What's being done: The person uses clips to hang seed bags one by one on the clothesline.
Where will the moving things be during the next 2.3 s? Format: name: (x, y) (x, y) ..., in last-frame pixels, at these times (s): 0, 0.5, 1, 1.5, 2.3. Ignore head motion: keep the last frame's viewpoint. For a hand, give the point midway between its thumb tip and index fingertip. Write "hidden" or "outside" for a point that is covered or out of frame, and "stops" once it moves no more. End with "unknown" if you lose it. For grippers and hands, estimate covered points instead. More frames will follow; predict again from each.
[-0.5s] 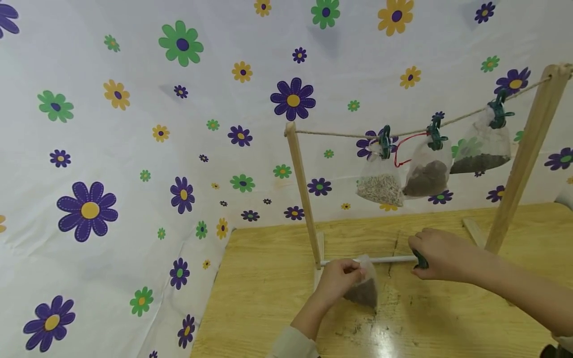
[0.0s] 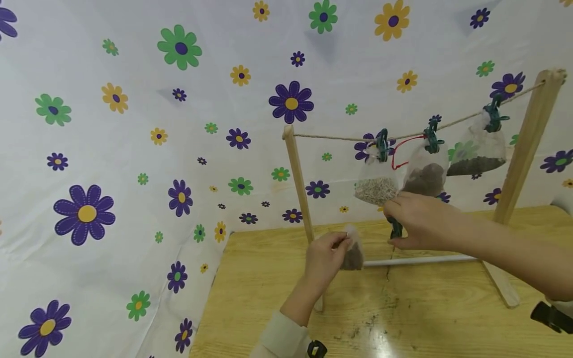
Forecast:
mesh bag of brown seeds: (352, 251) (348, 218) (346, 188) (349, 177) hidden
dark green clip: (396, 228) (364, 198) (354, 143) (358, 135) hidden
left hand: (338, 235) (330, 199) (324, 168) (326, 156) unknown
right hand: (374, 231) (349, 202) (342, 147) (348, 125) unknown

